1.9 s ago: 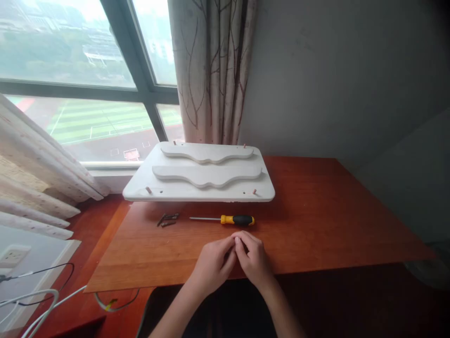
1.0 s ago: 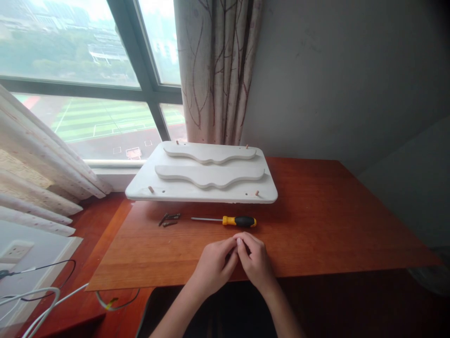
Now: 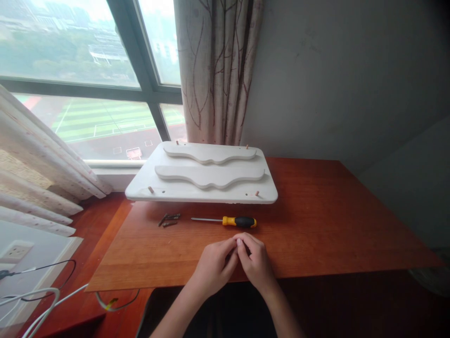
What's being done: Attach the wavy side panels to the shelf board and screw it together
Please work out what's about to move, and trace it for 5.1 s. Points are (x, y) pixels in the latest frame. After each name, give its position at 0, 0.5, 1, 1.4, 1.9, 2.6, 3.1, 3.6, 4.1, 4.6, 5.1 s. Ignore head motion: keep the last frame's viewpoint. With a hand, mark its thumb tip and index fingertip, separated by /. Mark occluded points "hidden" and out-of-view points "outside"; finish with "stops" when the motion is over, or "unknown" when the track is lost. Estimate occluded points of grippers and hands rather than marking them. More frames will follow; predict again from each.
white shelf board: (203, 173) (203, 173) (203, 173) (203, 173) (203, 173) (204, 172) (221, 176) (242, 184) stops
bunch of dark screws: (169, 220) (169, 220) (169, 220) (169, 220) (169, 220) (169, 220) (169, 220) (169, 220) (169, 220) (173, 222) (181, 224)
left hand: (236, 252)/(239, 256) (237, 251)/(239, 256) (236, 251)/(240, 255) (236, 251)/(239, 256) (237, 250)/(238, 257) (133, 179)/(134, 174) (149, 185)/(151, 180) (168, 194)/(170, 188) (167, 198)/(167, 190) (170, 222)/(169, 218) (181, 227)/(181, 220)
right hand: (240, 241)/(232, 246) (240, 242)/(232, 245) (240, 242)/(232, 246) (240, 241)/(233, 246) (239, 241)/(232, 246) (274, 182)/(273, 180) (287, 185)/(285, 181) (311, 197)/(308, 193) (311, 224)/(305, 212) (242, 240)/(237, 221) (249, 233)/(236, 226)

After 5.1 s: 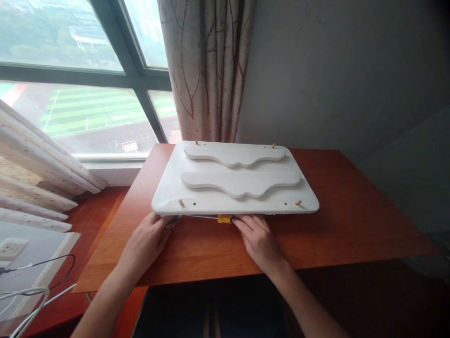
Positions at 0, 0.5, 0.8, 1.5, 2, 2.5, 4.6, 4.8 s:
white wavy side panel: (236, 156) (236, 156) (236, 156) (236, 156) (236, 156) (236, 156) (229, 153) (228, 151)
yellow and black screwdriver: (224, 219) (241, 225) (241, 223) (243, 227) stops
bunch of dark screws: (172, 221) (194, 226) (195, 226) (193, 228) stops
left hand: (173, 224)/(174, 216) (190, 232)/(194, 224) (189, 235)/(195, 224) (186, 238)/(185, 236) (186, 237)/(186, 235) (185, 237)/(186, 235) (201, 154)/(209, 150) (202, 153)/(209, 151)
right hand: (245, 228)/(231, 221) (264, 233)/(250, 226) (260, 231)/(249, 223) (263, 235)/(252, 226) (262, 234)/(251, 223) (262, 234)/(252, 222) (241, 162)/(240, 155) (226, 161)/(229, 152)

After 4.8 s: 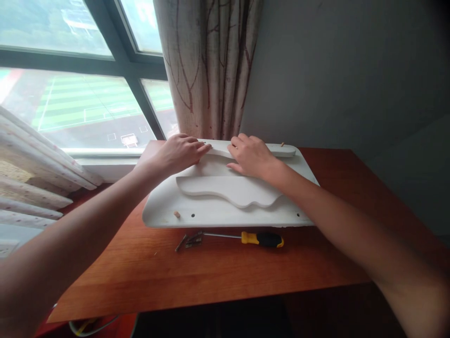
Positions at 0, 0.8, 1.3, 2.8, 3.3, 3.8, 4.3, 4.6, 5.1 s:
white wavy side panel: (232, 152) (297, 76) (258, 131) (242, 131) stops
left hand: (201, 153)/(209, 150) (233, 154)/(242, 129) (217, 145)/(228, 138) (208, 133)/(208, 127) stops
right hand: (229, 163)/(233, 152) (310, 61)/(313, 72) (289, 115)/(287, 129) (277, 133)/(274, 130) (277, 133)/(273, 130) (275, 131)/(272, 129) stops

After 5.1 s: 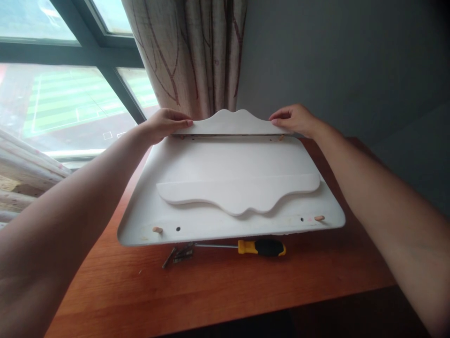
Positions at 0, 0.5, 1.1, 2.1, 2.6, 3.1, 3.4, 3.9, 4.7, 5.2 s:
white wavy side panel: (231, 123) (232, 127) (232, 127) (232, 127) (232, 128) (232, 129) (232, 122) (232, 128) (233, 118) (233, 111)
right hand: (270, 123)/(269, 121) (280, 133)/(276, 125) (282, 132)/(277, 124) (282, 131)/(278, 123) (282, 133)/(279, 127) (283, 133)/(279, 127) (283, 132)/(281, 125) (282, 133)/(279, 126) (288, 122)/(286, 115) (282, 102)/(286, 111)

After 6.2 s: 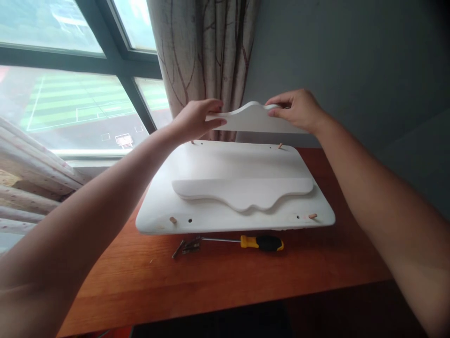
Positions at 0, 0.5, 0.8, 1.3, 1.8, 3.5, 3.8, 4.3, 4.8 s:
white wavy side panel: (247, 117) (237, 124) (237, 126) (236, 130) (237, 131) (239, 138) stops
left hand: (224, 123)/(225, 110) (205, 130)/(206, 124) (206, 129)/(206, 128) (210, 131)/(207, 128) (210, 131)/(207, 129) (208, 142)/(206, 134) (208, 142)/(207, 134) (206, 142)/(210, 131) (196, 200)/(197, 186)
right hand: (266, 114)/(264, 108) (280, 131)/(280, 126) (279, 127)/(281, 128) (276, 133)/(278, 134) (276, 135)/(278, 136) (280, 146)/(278, 143) (279, 145)/(277, 143) (283, 150)/(279, 136) (290, 198)/(283, 184)

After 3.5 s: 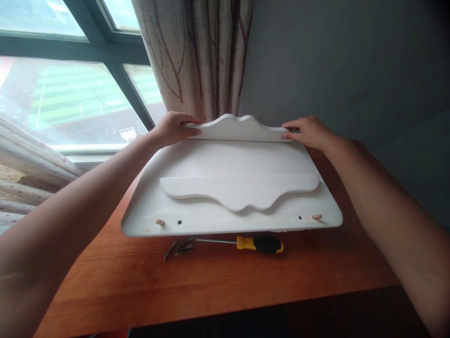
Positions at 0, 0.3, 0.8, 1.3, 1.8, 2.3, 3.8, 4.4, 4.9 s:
white wavy side panel: (243, 191) (243, 191) (243, 191) (243, 190) (241, 180) (242, 172) (239, 192) (243, 199) (246, 204)
left hand: (200, 134)/(199, 125) (201, 135)/(200, 125) (197, 134)/(203, 121) (185, 200)/(188, 184) (186, 192)/(194, 180) (182, 180)/(186, 171) (173, 193)/(182, 188) (167, 204)/(177, 194) (162, 215)/(169, 200)
right hand: (282, 137)/(280, 133) (281, 136)/(279, 134) (285, 142)/(281, 126) (292, 196)/(284, 181) (292, 182)/(282, 176) (300, 177)/(287, 170) (309, 198)/(299, 194) (314, 202)/(305, 198) (319, 207)/(312, 200)

